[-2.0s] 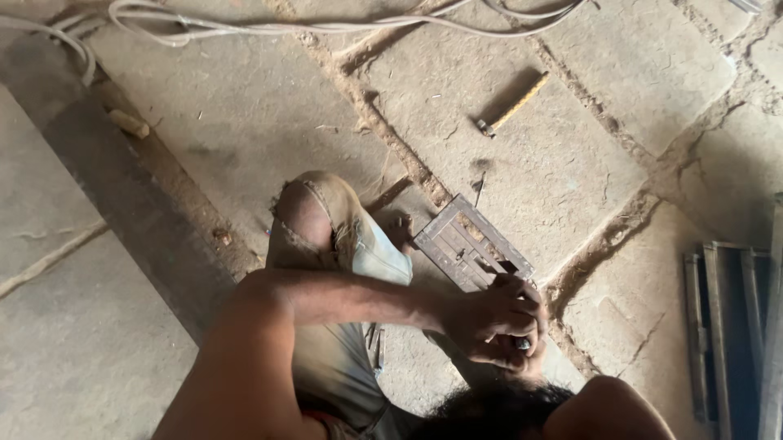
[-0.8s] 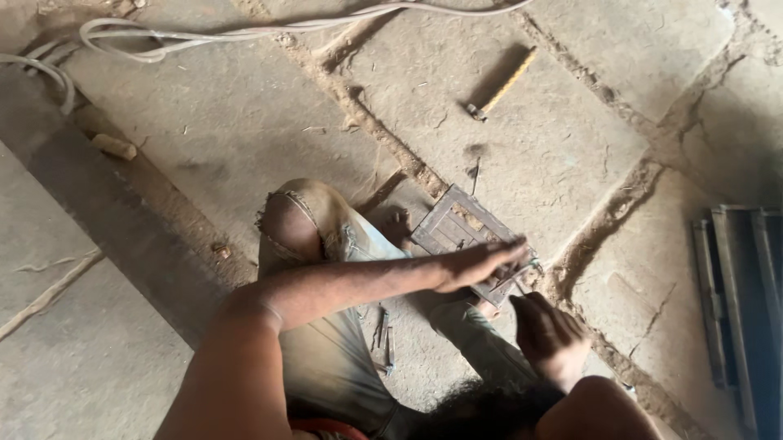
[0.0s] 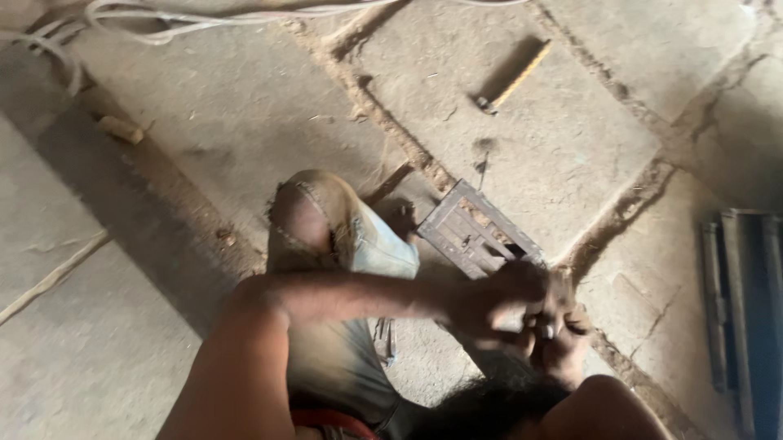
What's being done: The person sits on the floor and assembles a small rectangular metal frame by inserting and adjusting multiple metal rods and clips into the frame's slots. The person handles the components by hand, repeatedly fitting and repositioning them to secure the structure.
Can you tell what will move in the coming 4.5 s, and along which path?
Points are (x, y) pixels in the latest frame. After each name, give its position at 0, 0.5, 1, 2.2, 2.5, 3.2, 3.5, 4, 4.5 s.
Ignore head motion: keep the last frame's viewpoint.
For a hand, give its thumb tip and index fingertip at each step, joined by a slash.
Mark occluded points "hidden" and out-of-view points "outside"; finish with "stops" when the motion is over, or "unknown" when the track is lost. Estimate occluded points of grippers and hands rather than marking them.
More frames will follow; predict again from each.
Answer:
T-handle metal hand tool: (544, 326) (531, 306) (548, 300) (518, 284) (505, 293) (505, 263) (504, 276) (505, 290) (512, 277)
left hand: (534, 357)/(556, 315) (547, 292)/(546, 280) (528, 324)/(552, 288) (499, 216)/(488, 259) (525, 250)/(502, 273) (504, 199)/(487, 238) (508, 229)/(488, 257) (524, 248)/(495, 268) (519, 240)/(499, 253)
right hand: (538, 318)/(535, 309) (524, 307)/(521, 296) (542, 308)/(541, 307) (514, 292)/(549, 274) (501, 301)/(511, 289) (495, 277)/(530, 257) (517, 280)/(520, 271) (507, 302)/(514, 286) (511, 260)/(502, 257)

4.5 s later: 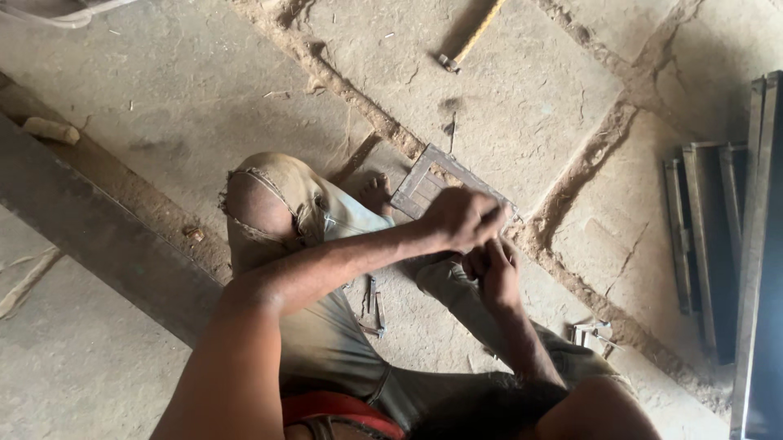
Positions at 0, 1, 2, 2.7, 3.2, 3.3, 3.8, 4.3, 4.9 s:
T-handle metal hand tool: (496, 250) (508, 222) (484, 209) (485, 204) (489, 222) (492, 230) (478, 202) (470, 233) (483, 225)
left hand: (501, 212)/(482, 226) (501, 171)/(482, 200) (474, 158)/(462, 187) (477, 154)/(462, 185) (491, 174)/(471, 198) (504, 193)/(476, 203) (471, 147)/(455, 176) (491, 194)/(467, 202) (487, 196)/(465, 208)
right hand: (495, 233)/(485, 229) (526, 233)/(524, 221) (490, 237)/(500, 206) (487, 220)/(503, 200) (502, 241)/(508, 218) (530, 231)/(504, 224) (482, 224)/(496, 201) (489, 213)/(468, 224) (506, 225)/(485, 224)

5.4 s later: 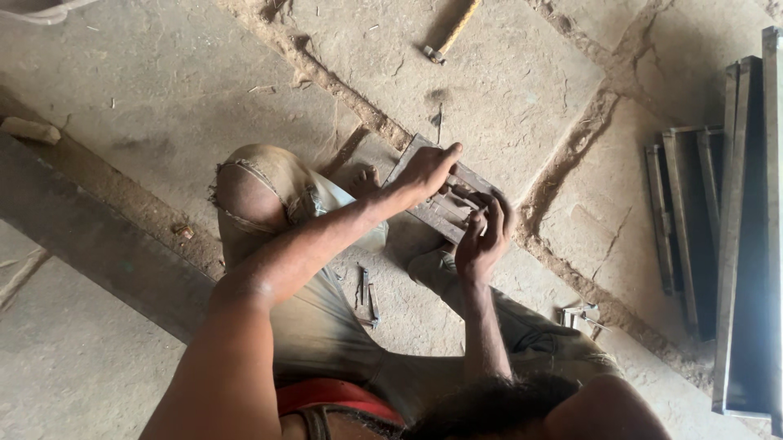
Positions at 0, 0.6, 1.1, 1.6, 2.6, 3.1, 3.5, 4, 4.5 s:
T-handle metal hand tool: (467, 194) (468, 190) (468, 225) (459, 195) (468, 211) (458, 192) (461, 200) (465, 210) (458, 191)
left hand: (456, 147)/(447, 179) (459, 143)/(450, 173) (474, 181)/(470, 182) (441, 144)/(447, 176) (467, 166)/(468, 169) (453, 138)/(440, 170) (475, 216)/(462, 206) (465, 167)/(449, 185) (448, 134)/(453, 167)
right hand: (480, 216)/(486, 195) (479, 207)/(483, 188) (489, 202)/(471, 214) (476, 211)/(479, 198) (488, 227)/(474, 210) (472, 207)/(472, 190) (467, 203)/(449, 214) (488, 211)/(472, 207) (467, 210)/(472, 194)

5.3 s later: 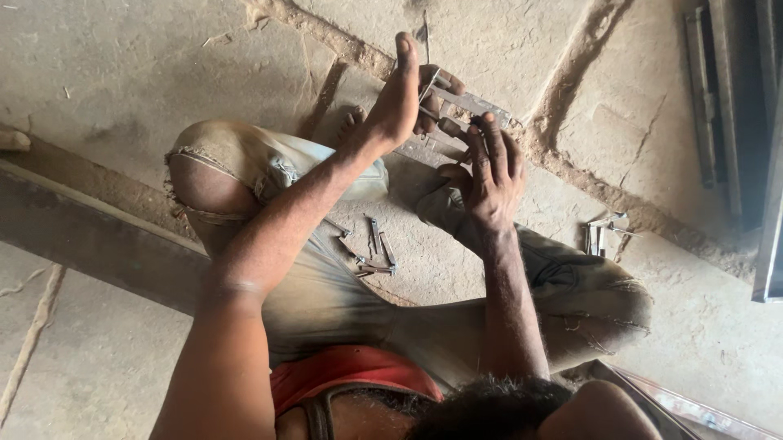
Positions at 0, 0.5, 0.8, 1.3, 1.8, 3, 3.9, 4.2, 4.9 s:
T-handle metal hand tool: (453, 128) (458, 134) (454, 144) (451, 153) (421, 167) (436, 171) (438, 166) (439, 167) (435, 172)
flat metal latch with bolt: (428, 86) (443, 96) hidden hidden hidden (442, 134) (442, 127) stops
left hand: (397, 50)/(457, 95) (434, 73)/(459, 99) (440, 76)/(452, 110) (437, 81)/(436, 123) (440, 103)/(422, 110) (450, 138)/(454, 138) (450, 136)/(452, 133) (451, 136)/(455, 132) (451, 135)/(459, 130)
right hand: (442, 167)/(477, 127) (476, 159)/(478, 131) (478, 159)/(443, 131) (453, 183)/(477, 123) (426, 190)/(432, 136) (406, 177)/(412, 167) (415, 166)/(432, 158) (419, 167)/(433, 160) (423, 167)/(425, 153)

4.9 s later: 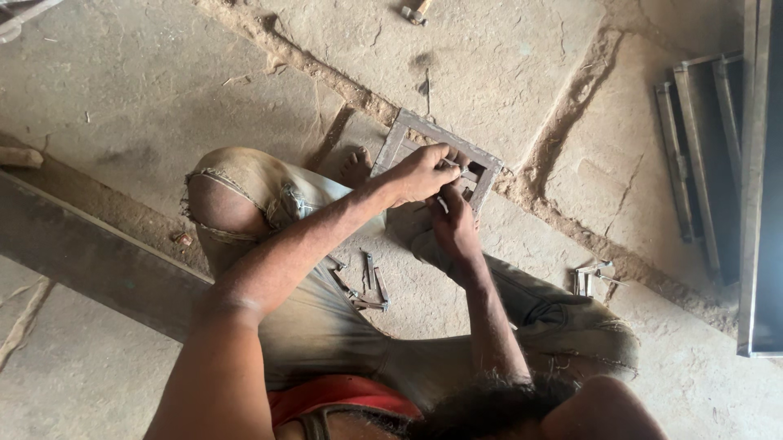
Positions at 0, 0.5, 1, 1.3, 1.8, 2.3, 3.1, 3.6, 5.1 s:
T-handle metal hand tool: (442, 203) (442, 197) (444, 204) (452, 228) (447, 204) (440, 204) (440, 206) (440, 207) (415, 201)
flat metal latch with bolt: (450, 164) (449, 161) (456, 171) (468, 180) (456, 164) (444, 167) (438, 169) (439, 164) (443, 189)
left hand: (457, 172)/(464, 167) (460, 172)/(463, 166) (461, 181)/(469, 173) (468, 183)/(483, 181) (463, 170)/(467, 166) (451, 167)/(449, 170) (448, 171)/(446, 173) (451, 165)/(453, 166) (447, 180)/(456, 181)
right hand: (431, 198)/(433, 186) (424, 193)/(440, 182) (432, 197)/(438, 193) (466, 221)/(447, 208) (433, 205)/(441, 184) (432, 204)/(434, 200) (419, 210)/(415, 197) (428, 206)/(432, 196) (404, 208)/(428, 185)

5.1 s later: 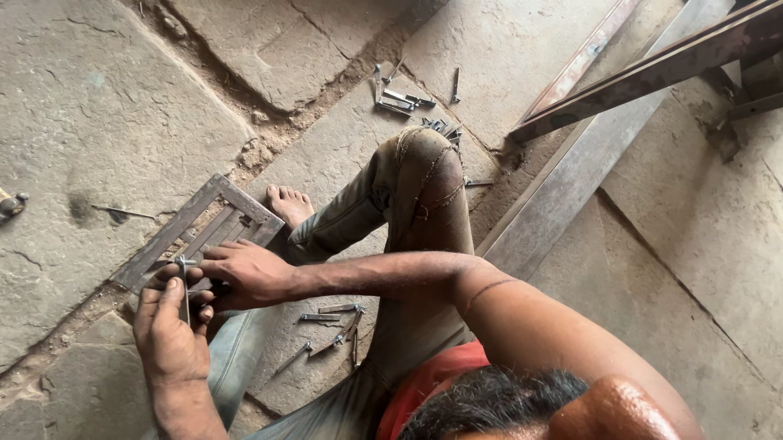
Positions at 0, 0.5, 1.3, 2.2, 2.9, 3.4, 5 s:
left hand: (174, 283)/(180, 270) (147, 285)/(178, 269) (137, 279)/(171, 270) (148, 273)/(169, 269) (255, 285)/(259, 278) (273, 278)/(268, 269) unknown
right hand: (222, 304)/(202, 270) (225, 297)/(222, 290) (220, 304)/(210, 272) (210, 313)/(207, 306) (288, 121)/(297, 119) (428, 111)/(429, 107) unknown

